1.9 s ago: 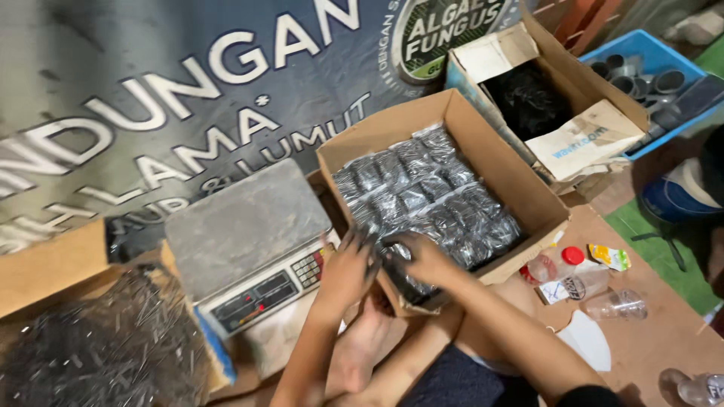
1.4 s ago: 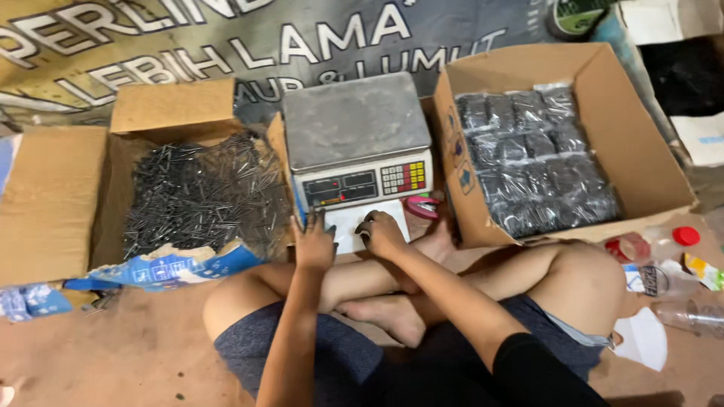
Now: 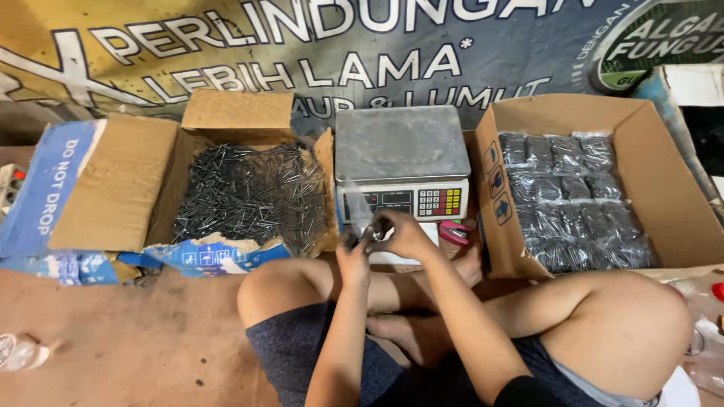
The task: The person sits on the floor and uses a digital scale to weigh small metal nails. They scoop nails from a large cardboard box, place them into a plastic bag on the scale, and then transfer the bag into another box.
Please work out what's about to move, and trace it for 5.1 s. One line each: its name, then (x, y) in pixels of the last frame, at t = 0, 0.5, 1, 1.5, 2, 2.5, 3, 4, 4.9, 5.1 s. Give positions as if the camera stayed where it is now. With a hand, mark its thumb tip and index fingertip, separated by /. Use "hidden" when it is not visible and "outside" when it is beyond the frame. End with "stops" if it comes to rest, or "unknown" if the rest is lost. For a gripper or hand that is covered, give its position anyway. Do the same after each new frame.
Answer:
small clear plastic bag: (364, 217) (337, 207) (354, 205) (356, 202) (352, 199) (356, 196) (365, 183) (361, 194) (365, 195) (370, 190)
left hand: (372, 227)/(364, 229) (349, 222)/(340, 219) (332, 201)/(340, 200) (337, 201)/(342, 200) (343, 196)/(343, 194) (341, 198)/(345, 200) (338, 191)/(338, 193) (338, 184)/(341, 188) (344, 189)/(346, 195) (378, 202)/(368, 189)
right hand: (364, 249)/(373, 229) (365, 202)/(367, 199) (364, 199)/(361, 195) (363, 195)/(363, 188) (366, 211)/(358, 195) (367, 213)/(370, 202) (372, 196)/(370, 171) (362, 198)/(367, 192) (385, 209)/(380, 194) (392, 204)/(380, 190)

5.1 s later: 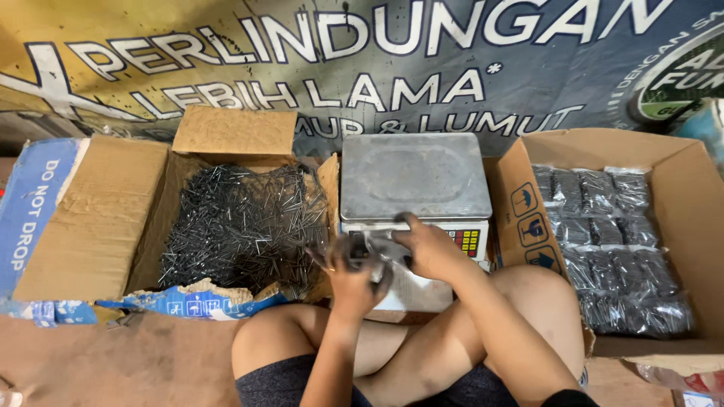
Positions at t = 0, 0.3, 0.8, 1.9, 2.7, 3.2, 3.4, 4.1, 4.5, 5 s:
small clear plastic bag: (382, 246) (411, 218) (421, 189) (410, 166) (413, 169) (414, 171) (410, 172) (410, 154) stops
left hand: (391, 265)/(381, 251) (399, 237)/(404, 234) (409, 191)/(417, 188) (405, 173)/(407, 174) (407, 178)/(411, 178) (408, 184)/(409, 172) (407, 192)/(409, 175) (277, 219)/(262, 209) (230, 228)/(222, 232) (213, 228)/(213, 234)
right hand: (406, 261)/(392, 243) (439, 220)/(431, 215) (444, 196)/(441, 196) (428, 162)/(423, 159) (427, 170)/(423, 164) (420, 168)/(415, 165) (419, 169)/(414, 166) (344, 188)/(339, 178) (283, 262)/(278, 235) (259, 279)/(256, 241)

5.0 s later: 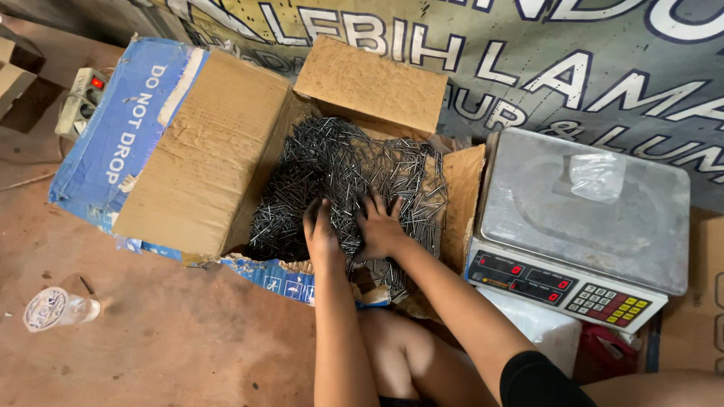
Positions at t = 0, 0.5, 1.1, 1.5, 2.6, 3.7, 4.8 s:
handful of metal nails: hidden hidden (393, 213) (405, 213) (404, 210) (420, 212) (424, 215)
left hand: (326, 199)/(319, 200) (324, 199)/(318, 199) (377, 201)/(371, 194) (391, 204)/(388, 192) (395, 211)/(394, 199) (410, 211)/(415, 216) (419, 213)/(418, 217)
right hand: (354, 264)/(355, 217) (358, 247)/(354, 229) (390, 227)/(391, 209) (395, 219)/(398, 202) (395, 211)/(418, 208) (417, 223)/(414, 209) (418, 222)/(416, 214)

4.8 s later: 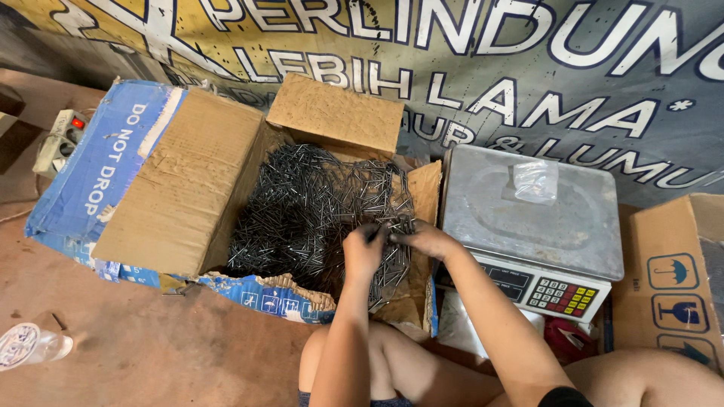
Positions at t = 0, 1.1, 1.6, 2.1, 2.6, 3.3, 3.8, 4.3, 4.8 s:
handful of metal nails: (394, 230) (396, 224) (402, 224) (415, 221) (394, 246) (398, 228) (403, 250) (404, 255) (407, 257)
left hand: (388, 227)/(387, 231) (390, 227)/(388, 223) (384, 232)/(376, 216) (371, 242)/(371, 241) (386, 240)/(385, 236) (395, 237)/(393, 230) (419, 285)/(397, 211) (419, 277)/(410, 228) (413, 280)/(413, 230)
right hand: (388, 236)/(387, 230) (400, 219)/(406, 216) (394, 227)/(394, 228) (401, 224)/(420, 222) (391, 256)/(397, 249) (390, 223)/(394, 231) (393, 242)/(393, 237) (390, 257)/(386, 244) (398, 250)/(394, 244)

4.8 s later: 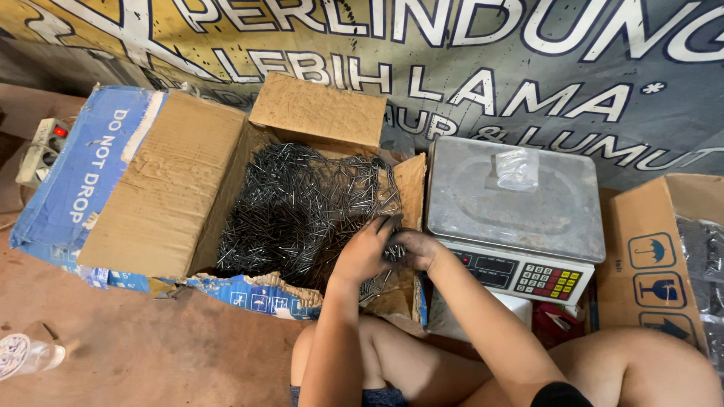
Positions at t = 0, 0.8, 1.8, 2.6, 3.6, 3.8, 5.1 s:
handful of metal nails: (394, 250) (391, 251) (393, 246) (393, 227) (392, 243) (392, 246) (595, 180)
left hand: (399, 272)/(397, 222) (403, 269)/(397, 224) (401, 266)/(398, 226) (387, 231)/(383, 220) (404, 263)/(402, 224) (408, 265)/(401, 224) (528, 162)/(516, 142)
right hand: (385, 243)/(381, 238) (381, 238)/(379, 238) (380, 251)/(378, 241) (379, 227)/(384, 231) (382, 245)/(379, 237) (379, 251)/(377, 242) (578, 178)/(574, 176)

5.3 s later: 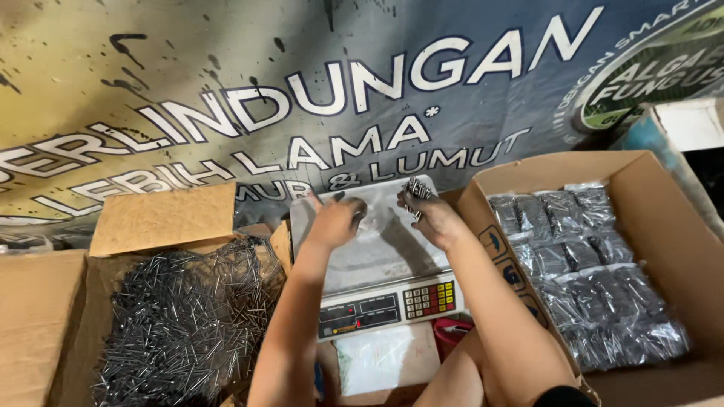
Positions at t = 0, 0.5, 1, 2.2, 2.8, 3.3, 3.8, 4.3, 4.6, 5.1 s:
small clear plastic bag: (369, 219) (377, 247) (373, 258) (367, 256) (365, 252) (363, 252) (359, 254) (360, 249) stops
handful of metal nails: (416, 193) (383, 219) (374, 235) (370, 244) (369, 240) (367, 242) (361, 246) (363, 241) stops
left hand: (360, 217)/(366, 206) (370, 247)/(381, 244) (364, 259)/(371, 256) (357, 252)/(357, 251) (353, 245)/(355, 249) (348, 244)/(349, 250) (343, 249)/(347, 251) (340, 244)/(348, 244) (339, 245)/(347, 240) (338, 243)/(340, 246)
right hand: (403, 193)/(401, 193) (365, 224)/(377, 209) (371, 245)/(373, 230) (374, 257)/(374, 243) (377, 251)/(376, 238) (385, 251)/(379, 241) (362, 260)/(364, 242) (371, 258)/(367, 240) (375, 241)/(369, 233) (380, 237)/(373, 228)

